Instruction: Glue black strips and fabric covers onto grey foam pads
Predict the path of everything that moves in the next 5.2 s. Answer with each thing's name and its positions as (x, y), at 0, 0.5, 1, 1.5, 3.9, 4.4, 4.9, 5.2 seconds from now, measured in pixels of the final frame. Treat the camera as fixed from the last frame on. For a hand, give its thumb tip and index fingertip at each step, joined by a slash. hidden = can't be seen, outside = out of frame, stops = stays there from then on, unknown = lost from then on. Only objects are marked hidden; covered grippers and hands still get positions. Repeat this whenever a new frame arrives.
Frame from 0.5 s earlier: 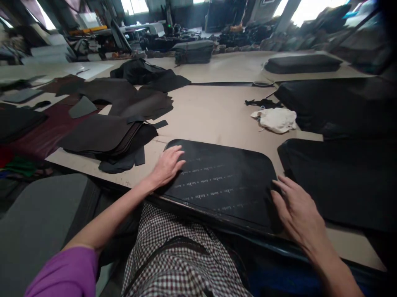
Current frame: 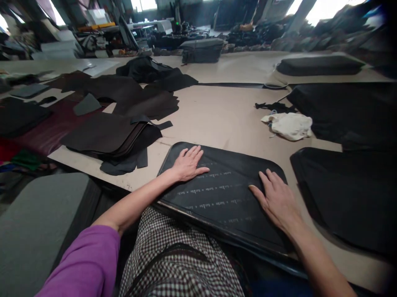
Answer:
black rounded fabric sheet: (98, 132) (98, 132) (98, 132) (98, 132) (87, 135) (126, 124) (203, 101) (221, 180)
left hand: (208, 169)/(203, 152) (190, 162)/(183, 147) (186, 160)/(178, 147) (209, 165)/(208, 159) (109, 117)/(117, 117) unknown
right hand: (252, 188)/(261, 173) (262, 187)/(275, 177) (282, 190)/(288, 180) (279, 190)/(282, 183) (265, 194)/(274, 177) (269, 196)/(271, 181) (278, 178)/(258, 164) (290, 195)/(286, 184)

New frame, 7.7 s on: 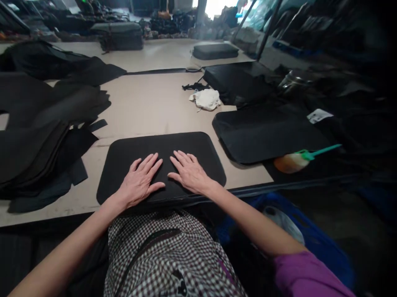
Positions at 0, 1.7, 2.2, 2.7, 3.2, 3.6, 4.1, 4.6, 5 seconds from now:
glue bottle with green nozzle: (292, 163) (292, 163) (299, 162) (214, 154) (135, 172) (127, 176) (125, 164) (139, 136) (190, 131)
left hand: (164, 184)/(163, 162) (125, 179)/(114, 167) (138, 176)/(130, 161) (164, 183)/(160, 164) (167, 180)/(162, 165) (162, 179)/(157, 164) (164, 179)/(159, 163) stops
right hand: (170, 174)/(171, 158) (235, 172)/(235, 163) (287, 162)/(312, 162) (215, 164)/(216, 143) (126, 176)/(131, 161) (117, 186)/(119, 165) (119, 175)/(109, 157) (130, 143)/(133, 128) (183, 136)/(188, 122)

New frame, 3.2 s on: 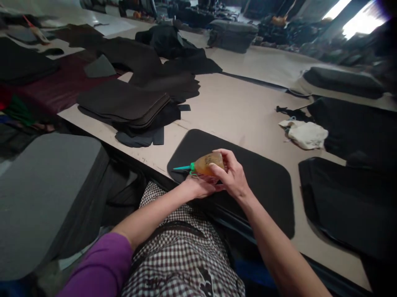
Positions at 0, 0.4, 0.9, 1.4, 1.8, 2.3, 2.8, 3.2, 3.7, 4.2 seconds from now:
glue bottle with green nozzle: (208, 164) (199, 162) (205, 151) (224, 133) (287, 159) (350, 195) (391, 258) (385, 295) (329, 271) (245, 208)
left hand: (225, 187)/(223, 171) (222, 184)/(221, 168) (228, 186)/(226, 168) (229, 186)/(228, 168) (228, 186)/(228, 170) (228, 186)/(230, 171) (226, 186)/(228, 171) (226, 186)/(228, 170) (227, 185)/(227, 170) (213, 149)/(214, 151)
right hand: (210, 165)/(214, 154) (197, 167)/(204, 151) (203, 160)/(206, 141) (218, 137)/(228, 126) (277, 160)/(293, 150) (337, 194)/(364, 188) (384, 256)/outside outside (337, 276)/(341, 266) (243, 209)/(251, 198)

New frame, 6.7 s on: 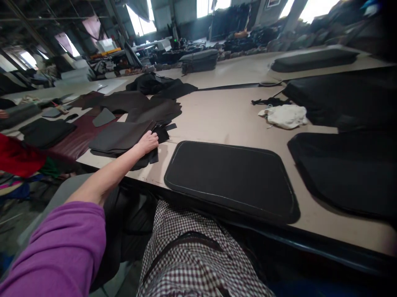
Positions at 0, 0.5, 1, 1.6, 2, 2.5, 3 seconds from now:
black fabric strip: (160, 134) (182, 129) (160, 132) hidden hidden hidden hidden
grey foam pad: (63, 194) (63, 194) (63, 194) (63, 194) outside outside hidden
left hand: (156, 144)/(154, 148) (166, 127)/(166, 128) (148, 127)/(149, 126) (105, 205)/(95, 203) (100, 206)/(98, 207) (93, 207)/(92, 208) unknown

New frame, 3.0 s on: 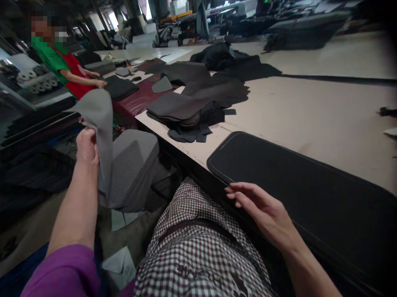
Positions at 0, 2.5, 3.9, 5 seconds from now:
grey foam pad: hidden (355, 191) (304, 181) (292, 179)
right hand: (241, 195)/(231, 187) outside (356, 246)/(343, 232) (350, 243)/(341, 232)

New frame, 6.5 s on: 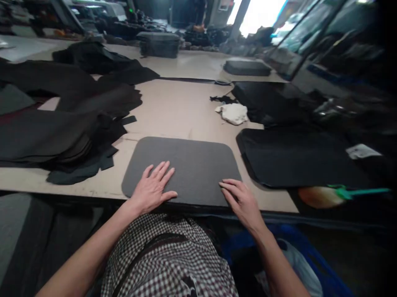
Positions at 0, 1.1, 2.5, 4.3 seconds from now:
glue bottle with green nozzle: (321, 196) (321, 196) (321, 196) (368, 211)
left hand: (176, 193)/(176, 170) (165, 163)/(165, 149) unknown
right hand: (226, 192)/(220, 187) (211, 177)/(214, 162) (198, 177)/(210, 163) (379, 215)/(380, 207)

